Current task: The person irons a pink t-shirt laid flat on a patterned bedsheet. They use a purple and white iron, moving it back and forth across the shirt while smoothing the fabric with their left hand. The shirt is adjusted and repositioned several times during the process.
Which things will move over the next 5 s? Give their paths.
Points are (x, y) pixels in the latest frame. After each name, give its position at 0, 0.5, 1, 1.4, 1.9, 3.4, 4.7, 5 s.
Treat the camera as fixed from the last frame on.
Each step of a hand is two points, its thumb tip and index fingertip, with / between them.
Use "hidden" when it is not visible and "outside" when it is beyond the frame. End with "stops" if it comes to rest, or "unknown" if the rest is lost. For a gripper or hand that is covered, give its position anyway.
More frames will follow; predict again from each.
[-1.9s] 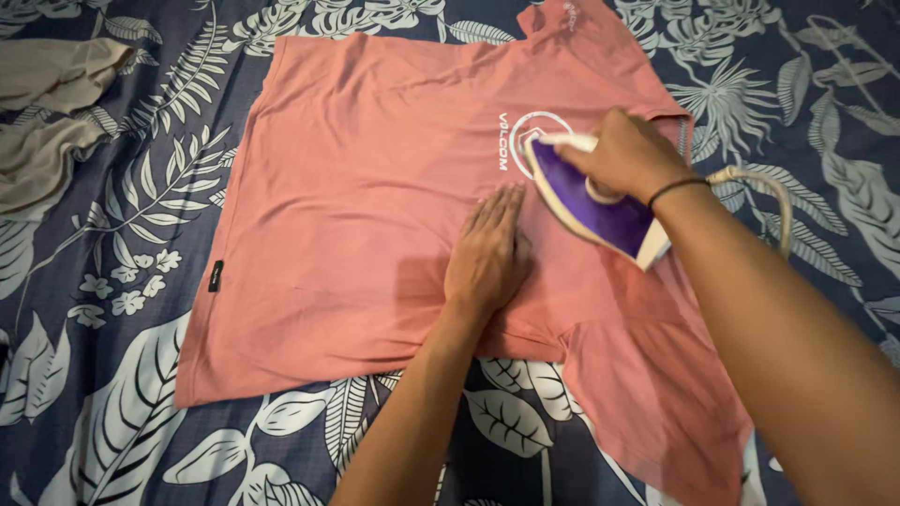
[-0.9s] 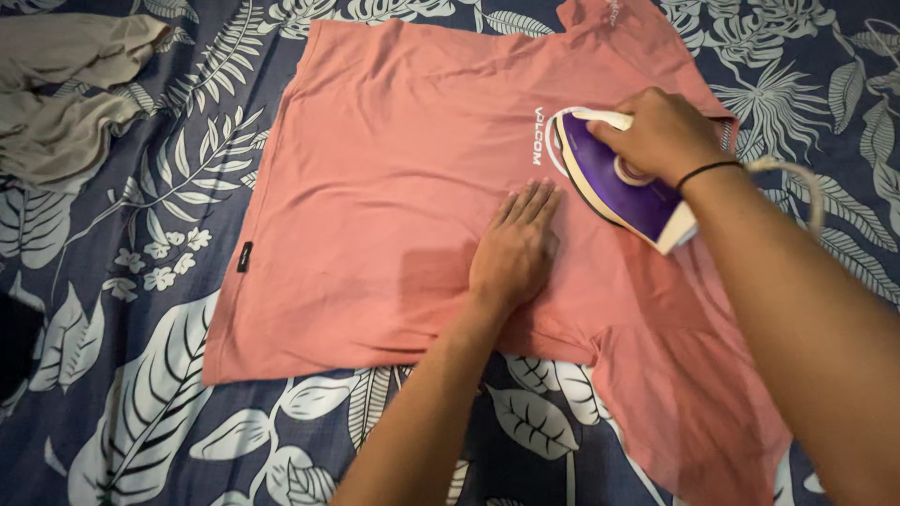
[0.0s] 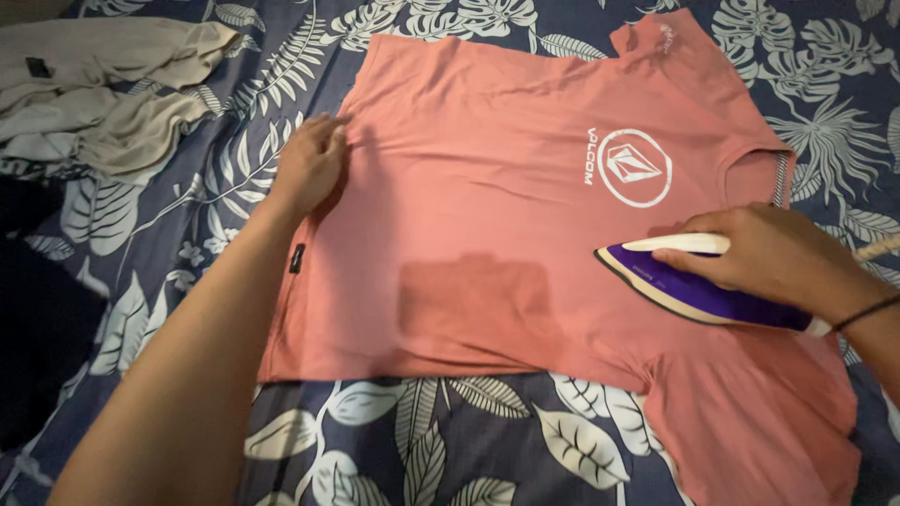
purple and white iron: (703, 285) (659, 230) (671, 254) (660, 255) (644, 204) (617, 198) (563, 233) (549, 216)
left hand: (339, 133)/(344, 120) (334, 112)/(338, 101) (536, 140)/(535, 134) (532, 135)/(538, 130) (574, 216)/(586, 173) (447, 164)/(445, 133) (450, 203)/(435, 152) (448, 203)/(428, 150)
right hand: (657, 259)/(665, 242) (624, 204)/(668, 197) (620, 221)/(658, 231) (612, 221)/(659, 217) (609, 156)/(654, 157) (577, 157)/(618, 163) (517, 202)/(557, 207) (506, 185)/(551, 176)

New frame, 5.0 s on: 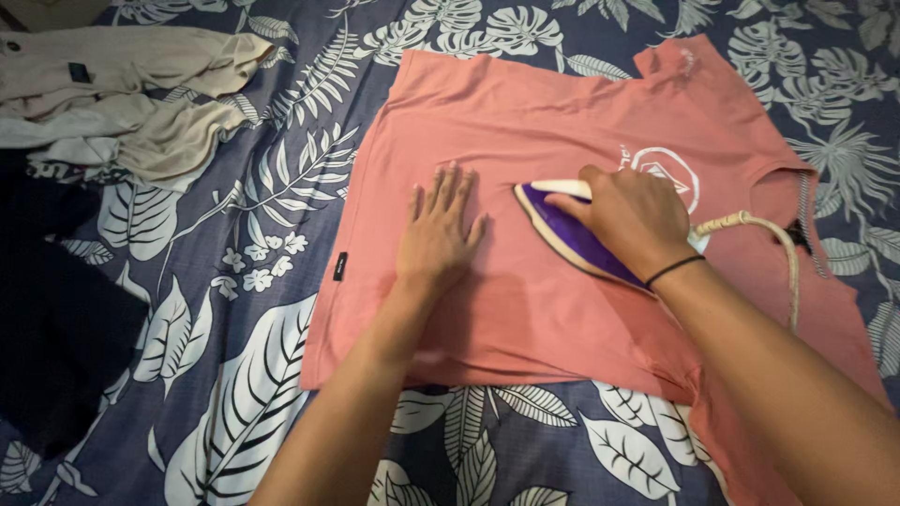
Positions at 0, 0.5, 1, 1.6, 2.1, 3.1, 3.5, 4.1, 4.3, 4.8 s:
purple and white iron: (591, 233) (586, 185) (583, 232) (582, 207) (574, 185) (537, 175) (511, 231) (498, 168) (505, 177) (446, 212)
left hand: (484, 218)/(466, 166) (482, 219)/(466, 169) (482, 218)/(466, 168) (464, 140)/(470, 128) (495, 186)/(502, 152) (428, 205)/(402, 155) (423, 202)/(398, 157) (422, 204)/(393, 158) (421, 205)/(393, 156) (386, 212)/(352, 168)
right hand: (548, 202)/(591, 194) (550, 144)/(598, 147) (539, 213)/(576, 201) (543, 174)/(586, 169) (535, 144)/(585, 142) (498, 133)/(546, 131) (465, 208)/(508, 205) (458, 132)/(503, 125) (459, 146)/(507, 140) (403, 194)/(436, 176)

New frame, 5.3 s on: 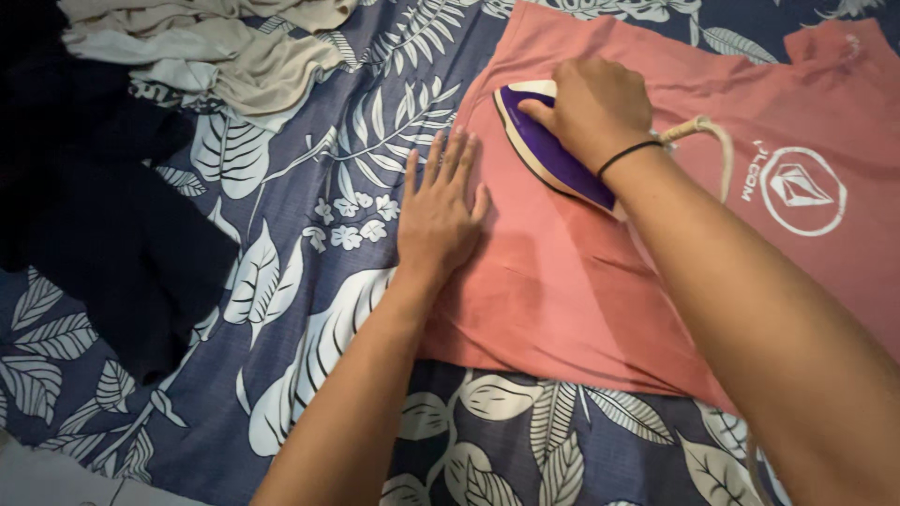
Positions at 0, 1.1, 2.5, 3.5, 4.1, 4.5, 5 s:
purple and white iron: (560, 146) (654, 263) (793, 329) (799, 283) (854, 373) (794, 289) (862, 270)
left hand: (482, 190)/(470, 136) (479, 188)/(471, 133) (696, 354)/(675, 332) (701, 285)/(705, 234) (685, 246)/(702, 200) (702, 259)/(709, 207) (708, 261)/(717, 204)
right hand: (523, 111)/(564, 96) (602, 243)/(630, 222) (741, 283)/(782, 313) (771, 226)/(805, 232) (817, 316)/(836, 316) (777, 238)/(803, 237) (849, 214)/(883, 223)

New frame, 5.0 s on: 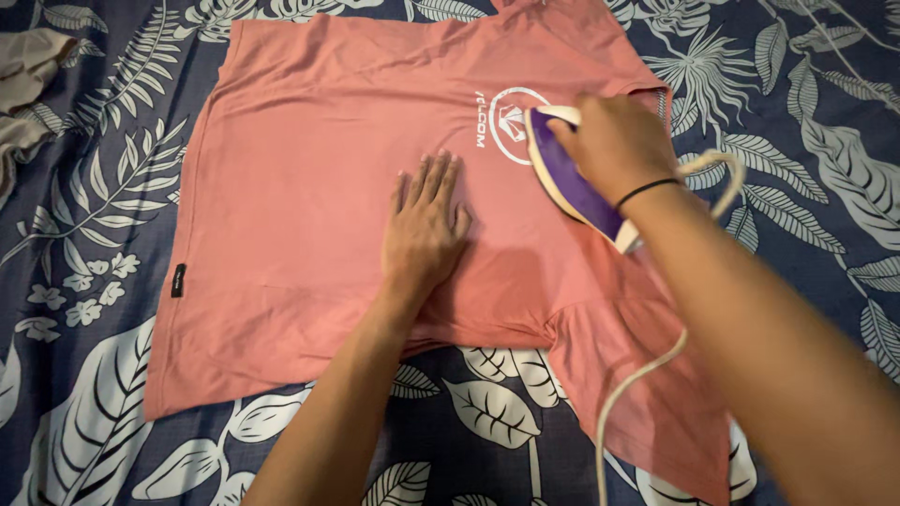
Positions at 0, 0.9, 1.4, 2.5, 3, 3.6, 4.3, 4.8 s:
purple and white iron: (582, 173) (581, 228) (717, 303) (623, 184) (627, 230) (630, 174) (610, 168) (622, 178)
left hand: (463, 208)/(451, 155) (449, 203)/(445, 161) (458, 203)/(453, 164) (539, 205)/(530, 153) (542, 205)/(532, 155) (537, 203)/(531, 154) (537, 204)/(526, 152) (533, 201)/(518, 149)
right hand: (551, 129)/(583, 127) (528, 203)/(559, 196) (662, 268)/(682, 273) (593, 129)/(627, 133) (599, 176)/(633, 178) (601, 119)/(637, 123) (581, 119)/(613, 123) (579, 134)/(621, 130)

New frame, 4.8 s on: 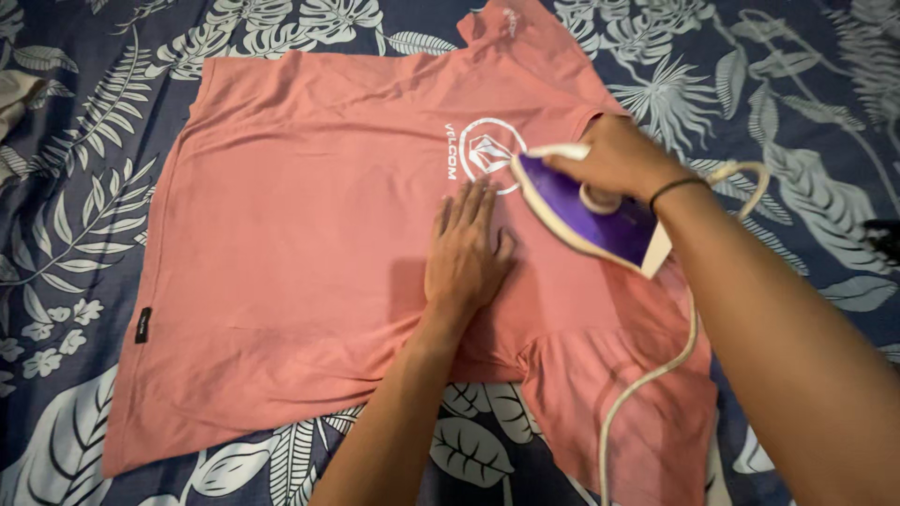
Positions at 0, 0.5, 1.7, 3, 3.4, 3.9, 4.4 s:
purple and white iron: (593, 207) (560, 219) (534, 209) (522, 193) (509, 188) (441, 180) (366, 230)
left hand: (505, 232)/(488, 181) (502, 230)/(476, 181) (462, 229)/(447, 180) (452, 226)/(446, 172) (361, 214)/(346, 161) (316, 212)/(298, 161) (270, 234)/(247, 182)
right hand: (548, 165)/(590, 159) (520, 175)/(555, 171) (495, 179)/(534, 166) (482, 150)/(529, 151) (459, 162)/(491, 159) (388, 159)/(431, 161) (306, 213)/(359, 218)

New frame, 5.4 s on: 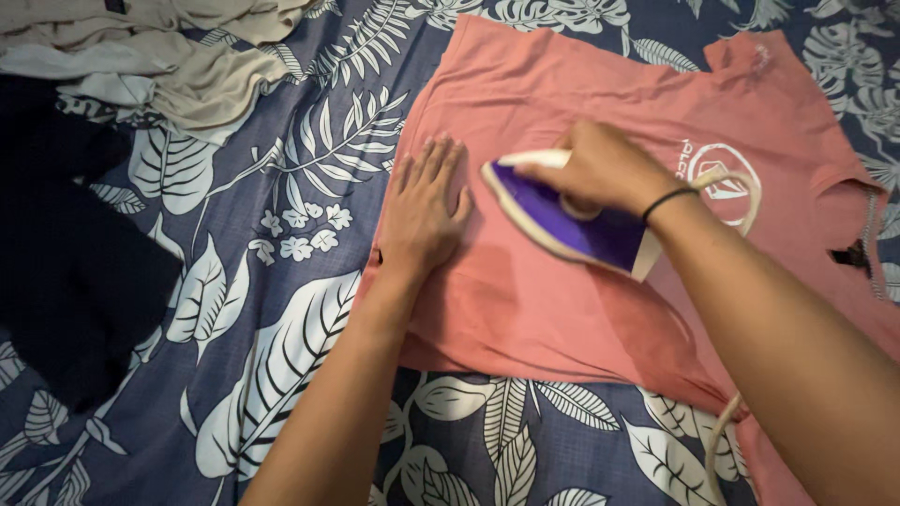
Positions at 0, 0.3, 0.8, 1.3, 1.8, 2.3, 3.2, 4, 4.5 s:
purple and white iron: (574, 209) (525, 217) (518, 156) (499, 165) (507, 152) (624, 205) (704, 249) (647, 265) (816, 330)
left hand: (465, 193)/(455, 142) (449, 186)/(435, 142) (452, 188)/(430, 137) (451, 189)/(419, 132) (452, 188)/(427, 135) (451, 188)/(431, 139) (448, 187)/(444, 140) (550, 201)/(561, 168) (654, 272)/(665, 230)
right hand: (526, 176)/(573, 187) (482, 187)/(516, 177) (478, 118)/(520, 110) (458, 139)/(495, 126) (468, 127)/(512, 119) (575, 181)/(612, 185) (651, 217)/(698, 231) (587, 233)/(634, 221) (774, 291)/(806, 312)

